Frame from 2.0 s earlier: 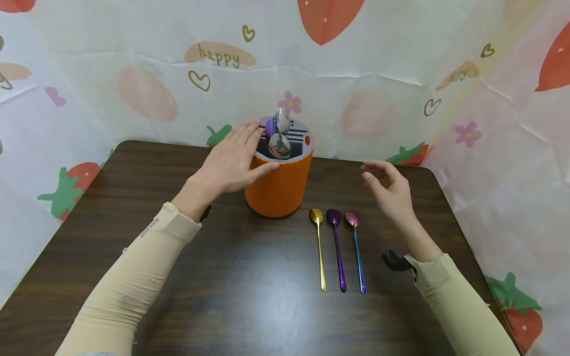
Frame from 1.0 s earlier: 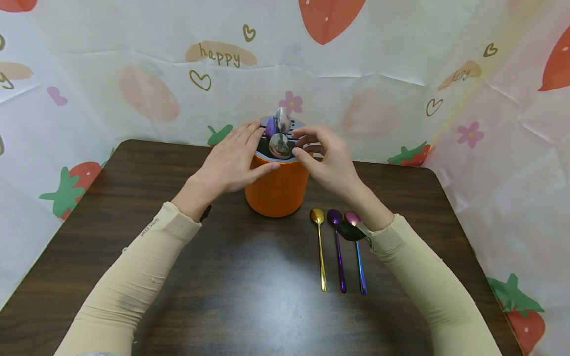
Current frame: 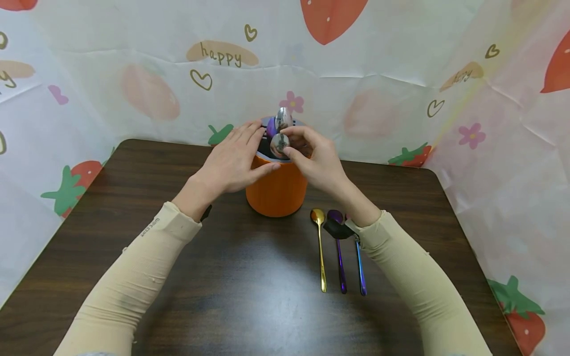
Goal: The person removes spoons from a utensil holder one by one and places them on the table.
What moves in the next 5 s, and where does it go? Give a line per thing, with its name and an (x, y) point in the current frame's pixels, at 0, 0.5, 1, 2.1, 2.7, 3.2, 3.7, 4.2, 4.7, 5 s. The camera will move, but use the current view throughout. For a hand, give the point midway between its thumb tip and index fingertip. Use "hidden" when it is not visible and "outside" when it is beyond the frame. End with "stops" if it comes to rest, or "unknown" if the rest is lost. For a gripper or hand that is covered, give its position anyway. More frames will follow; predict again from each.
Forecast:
silver spoon with black marbled handle: (280, 148) (285, 145) (292, 137) (335, 121) (374, 144) (384, 178) (390, 210) (389, 237) (383, 249) (380, 253)
right hand: (280, 144) (287, 136) (298, 124) (355, 95) (391, 118) (397, 146) (393, 172) (384, 194) (374, 204) (370, 209)

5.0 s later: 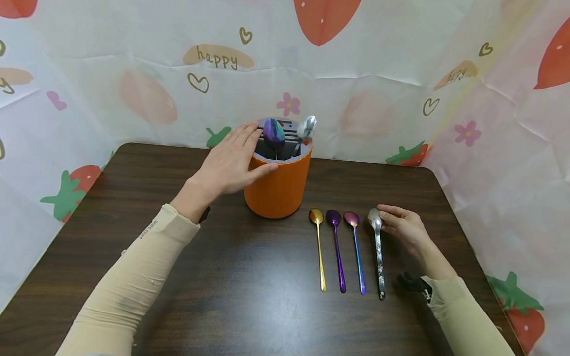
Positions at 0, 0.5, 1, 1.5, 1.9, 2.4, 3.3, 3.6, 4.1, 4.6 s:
right hand: (368, 208) (363, 209) (363, 209) (365, 210) (367, 206) (370, 181) (332, 135) (315, 129) (304, 126) (303, 126)

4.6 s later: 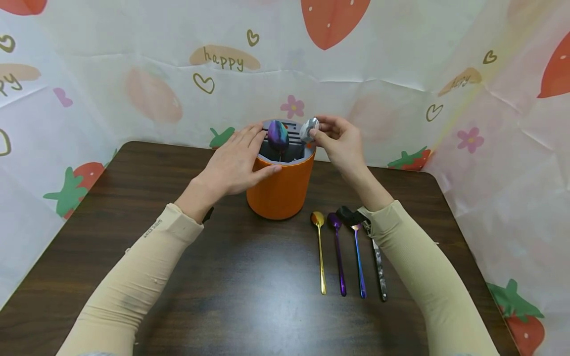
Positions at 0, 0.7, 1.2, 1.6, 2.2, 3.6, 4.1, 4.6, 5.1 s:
silver spoon with pink handle: (306, 134) (306, 136) (311, 133) (321, 126) (355, 129) (390, 219) (398, 238) (400, 249) (396, 252)
right hand: (307, 129) (313, 120) (325, 111) (343, 102) (385, 101) (383, 181) (387, 200) (384, 212) (379, 215)

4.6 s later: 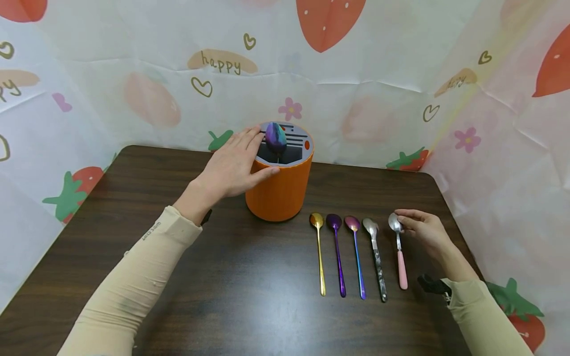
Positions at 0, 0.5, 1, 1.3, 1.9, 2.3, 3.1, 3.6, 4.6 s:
right hand: (383, 213) (378, 216) (378, 217) (380, 217) (381, 216) (381, 201) (345, 146) (308, 131) (274, 133)

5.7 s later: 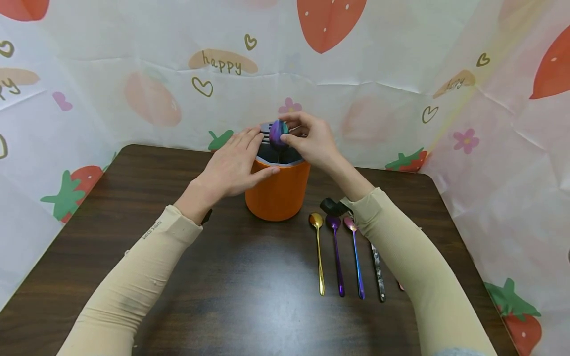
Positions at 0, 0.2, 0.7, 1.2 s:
iridescent purple spoon with ornate handle: (278, 137) (280, 138) (288, 135) (296, 127)
right hand: (277, 131) (280, 128) (289, 119) (303, 107)

